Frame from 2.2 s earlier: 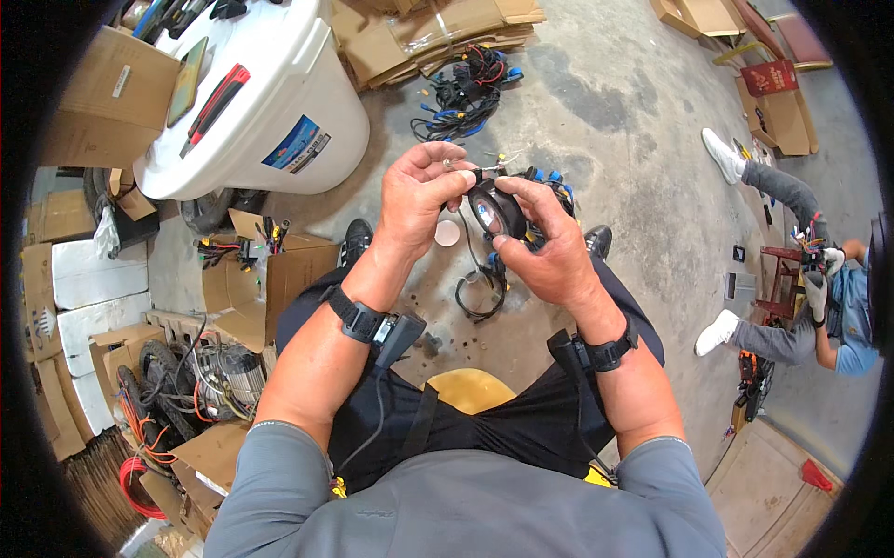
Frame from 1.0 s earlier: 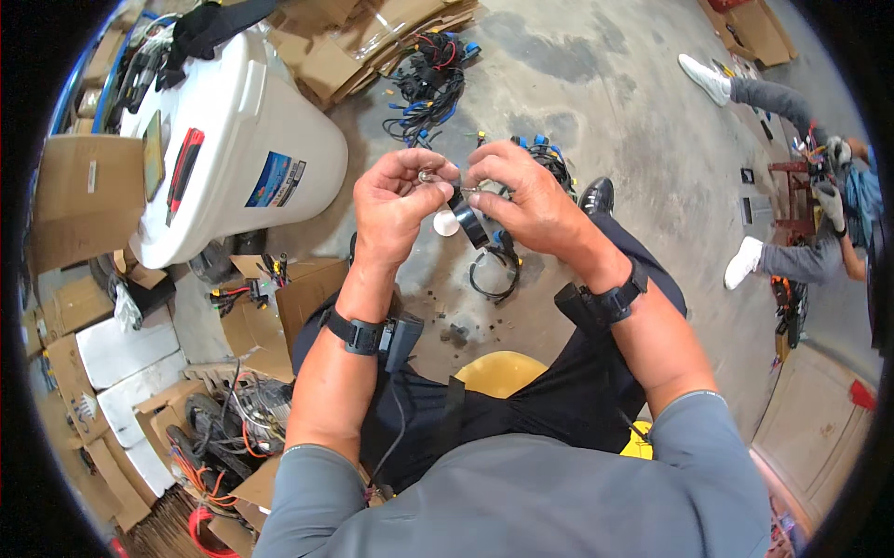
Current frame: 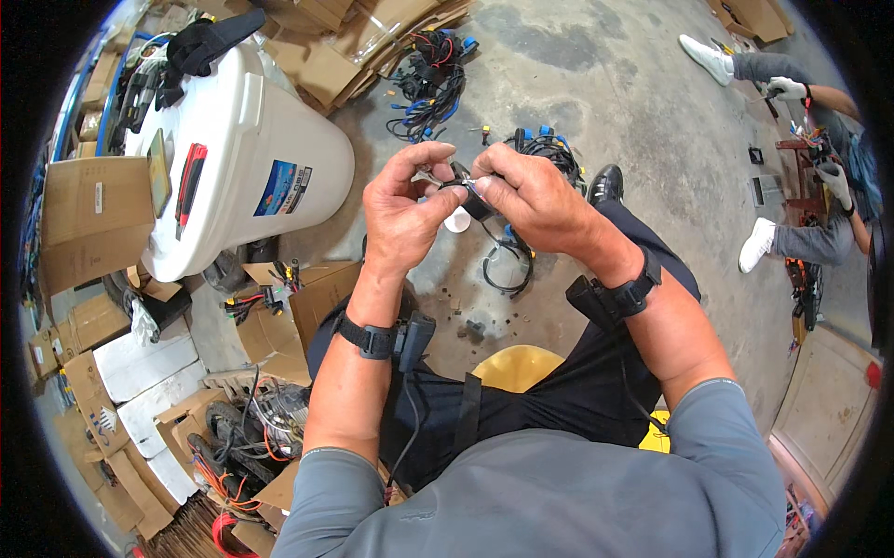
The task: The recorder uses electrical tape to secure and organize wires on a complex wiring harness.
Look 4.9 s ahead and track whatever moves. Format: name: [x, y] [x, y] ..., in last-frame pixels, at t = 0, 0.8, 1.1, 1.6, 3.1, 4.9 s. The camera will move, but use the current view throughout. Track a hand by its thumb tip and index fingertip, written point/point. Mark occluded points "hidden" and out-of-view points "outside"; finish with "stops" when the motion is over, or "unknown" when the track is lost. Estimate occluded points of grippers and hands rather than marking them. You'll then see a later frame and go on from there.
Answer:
black electrical tape roll: [471, 199] [478, 215] [478, 213] [483, 213] [476, 141] [462, 212]
black wiring harness with blue connectors: [462, 186] [469, 193] [472, 193] [488, 222] [468, 196] [449, 185]
left hand: [461, 195]/[451, 153] [471, 201]/[469, 157] [470, 201]/[470, 164] [492, 227]/[508, 197] [453, 201]/[435, 164] [439, 189]/[425, 153]
right hand: [484, 182]/[485, 175] [489, 186]/[489, 182] [490, 190]/[486, 190] [477, 196]/[463, 181] [493, 161]/[489, 108] [491, 223]/[483, 193]

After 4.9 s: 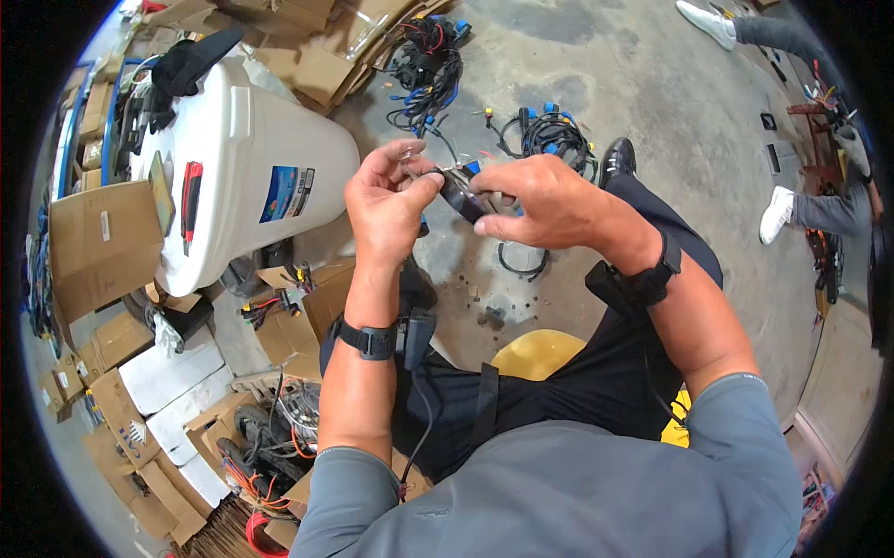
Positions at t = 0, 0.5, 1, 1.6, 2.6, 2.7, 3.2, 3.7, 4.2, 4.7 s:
black electrical tape roll: [462, 199] [468, 222] [458, 185] [474, 189] [468, 134] [467, 134] [472, 153] [481, 171] [474, 191] [473, 179]
black wiring harness with blue connectors: [447, 173] [465, 185] [458, 178] [475, 197] [468, 181] [466, 180] [443, 178] [438, 170] [444, 166] [447, 155]
left hand: [437, 178]/[419, 143] [452, 194]/[441, 150] [445, 187]/[432, 148] [470, 206]/[467, 170] [457, 191]/[441, 155] [454, 188]/[436, 152] [448, 181]/[431, 144] [439, 176]/[424, 142] stops
right hand: [494, 209]/[483, 178] [494, 196]/[478, 177] [481, 170]/[472, 156] [476, 165]/[461, 142] [480, 156]/[470, 94] [481, 161]/[467, 92] [485, 181]/[460, 100] [496, 193]/[468, 132] [498, 217]/[472, 165] [501, 204]/[493, 173]

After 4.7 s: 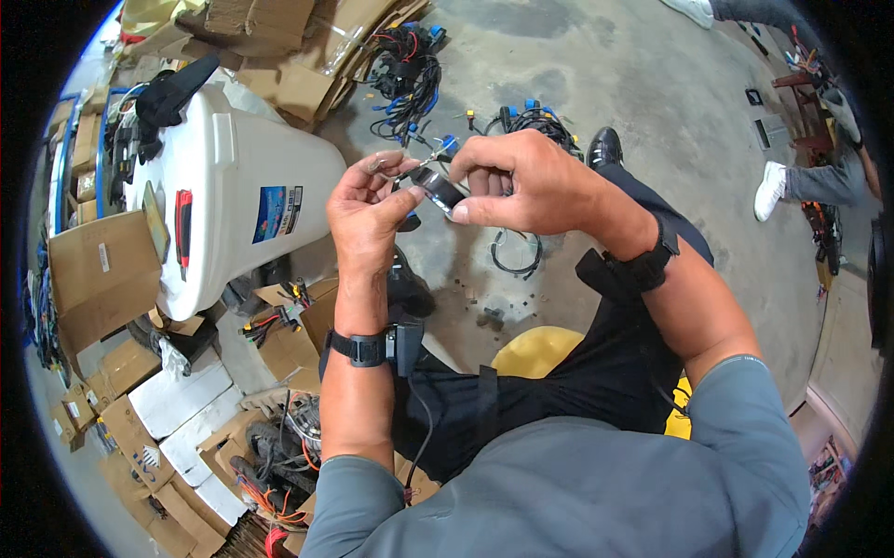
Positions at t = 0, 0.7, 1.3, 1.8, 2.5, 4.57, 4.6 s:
black electrical tape roll: [441, 191] [455, 190] [456, 207] [465, 231] [440, 210] [434, 145] [433, 146]
black wiring harness with blue connectors: [419, 169] [425, 172] [427, 186] [437, 197] [430, 200] [424, 188] [424, 188]
left hand: [416, 193]/[395, 153] [429, 185]/[409, 148] [434, 199]/[415, 157] [433, 218]/[420, 171] [424, 215]/[421, 181] [417, 187]/[409, 174] [416, 187]/[409, 174]

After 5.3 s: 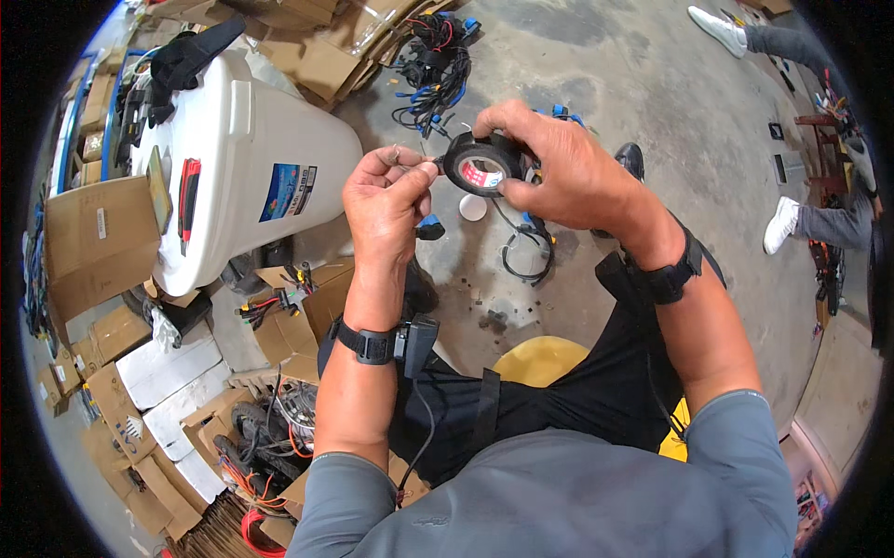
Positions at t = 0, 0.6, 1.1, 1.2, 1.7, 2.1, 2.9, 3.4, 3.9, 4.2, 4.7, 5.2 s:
black electrical tape roll: [482, 165] [480, 176] [517, 231] [520, 236] [522, 241] [516, 227] [472, 139] [472, 125] [490, 159] [487, 177] [484, 189] [472, 198]
black wiring harness with blue connectors: [439, 165] [449, 159] [490, 206] [492, 210] [500, 226] [496, 217] [472, 183] [461, 170] [448, 174] [442, 167] [451, 166] [456, 170]
left hand: [428, 165]/[416, 155] [452, 179]/[426, 148] [483, 224]/[477, 194] [487, 230]/[483, 200] [498, 240]/[501, 216] [496, 231]/[499, 205] [465, 192]/[451, 174] [453, 178]/[438, 161] [447, 176]/[439, 156] [436, 173]/[426, 153] [440, 175]/[431, 155] [444, 177]/[437, 156]
right hand: [512, 176]/[485, 128] [516, 191]/[520, 162] [497, 167]/[493, 173] [496, 174]/[495, 182] [489, 193]/[508, 202] [486, 188]/[481, 184] [493, 151]/[471, 105] [504, 154]/[475, 79] [504, 174]/[476, 115] [509, 197]/[479, 140] [501, 226]/[503, 188] [505, 220]/[505, 197]

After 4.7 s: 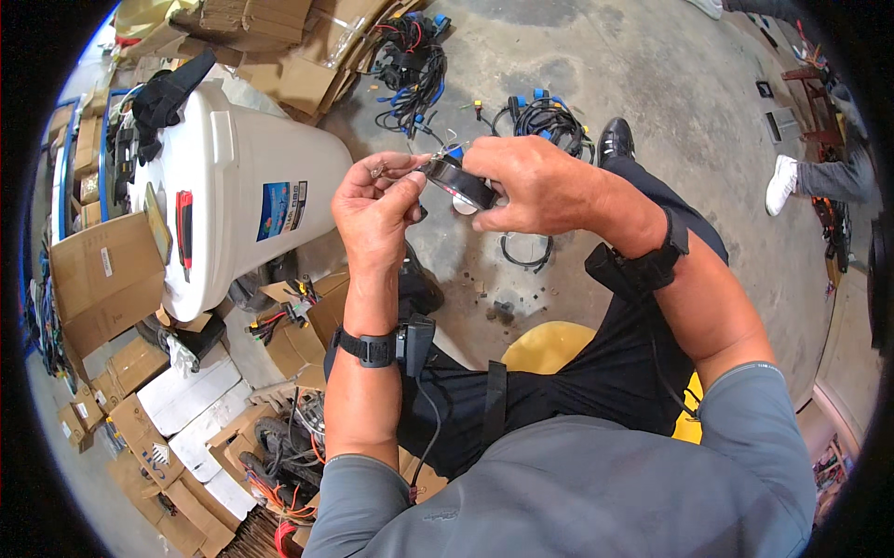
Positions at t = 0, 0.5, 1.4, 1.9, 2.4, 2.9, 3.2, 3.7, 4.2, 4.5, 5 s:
black electrical tape roll: [460, 183] [451, 193] [482, 235] [467, 193] [443, 144] [444, 131] [453, 140] [458, 177] [455, 186] [490, 231] [499, 262]
black wiring harness with blue connectors: [426, 165] [432, 168] [470, 206] [462, 196] [452, 183] [441, 175] [436, 178] [415, 173] [421, 167] [457, 200] [476, 229]
left hand: [416, 175]/[406, 157] [420, 177]/[411, 157] [464, 214]/[465, 192] [459, 207]/[453, 183] [445, 191]/[430, 169] [435, 180]/[417, 169] [435, 177]/[419, 159] [412, 177]/[400, 161] [424, 186]/[399, 156] [457, 220]/[438, 175] [474, 248]/[479, 206]
right hand: [482, 217]/[479, 180] [486, 211]/[484, 188] [454, 186]/[477, 202] [447, 164]/[449, 157] [450, 143]/[450, 108] [467, 139]/[450, 92] [469, 157]/[436, 97] [480, 192]/[444, 140] [480, 196]/[463, 154] [486, 125]/[476, 129] [496, 228]/[479, 230]

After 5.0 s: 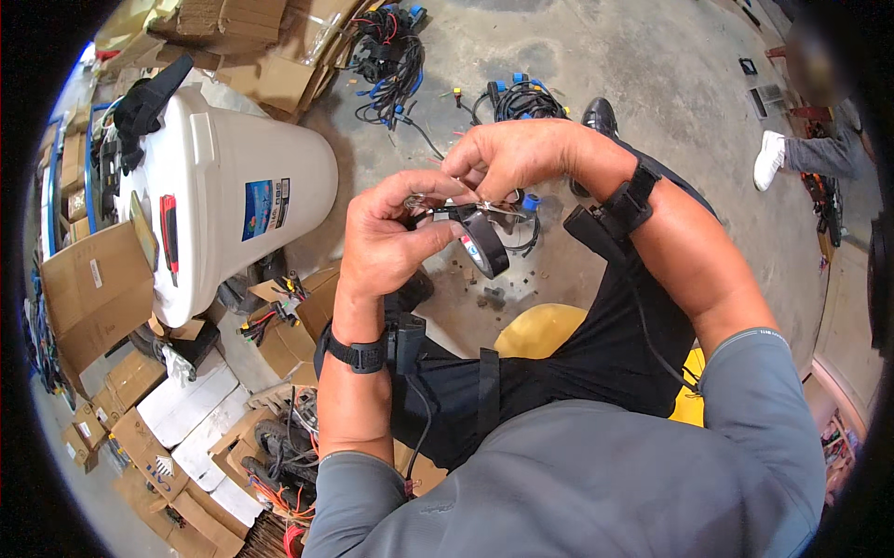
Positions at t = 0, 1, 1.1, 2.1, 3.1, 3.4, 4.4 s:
black electrical tape roll: [482, 243] [446, 189] [446, 188] [427, 121] [442, 165] [445, 173] [446, 221]
black wiring harness with blue connectors: [457, 211] [440, 197] [439, 196] [426, 166] [399, 161] [401, 156] [435, 188]
left hand: [456, 230]/[458, 187] [440, 209]/[433, 181] [439, 207]/[432, 180] [412, 175]/[395, 161] [394, 166]/[377, 149] [391, 166]/[373, 146] [427, 199]/[411, 168]
right hand: [478, 209]/[461, 212] [435, 161]/[427, 165] [434, 159]/[426, 161] [442, 135]/[422, 82] [455, 172]/[419, 130] [460, 185]/[427, 142] [437, 162]/[427, 174]

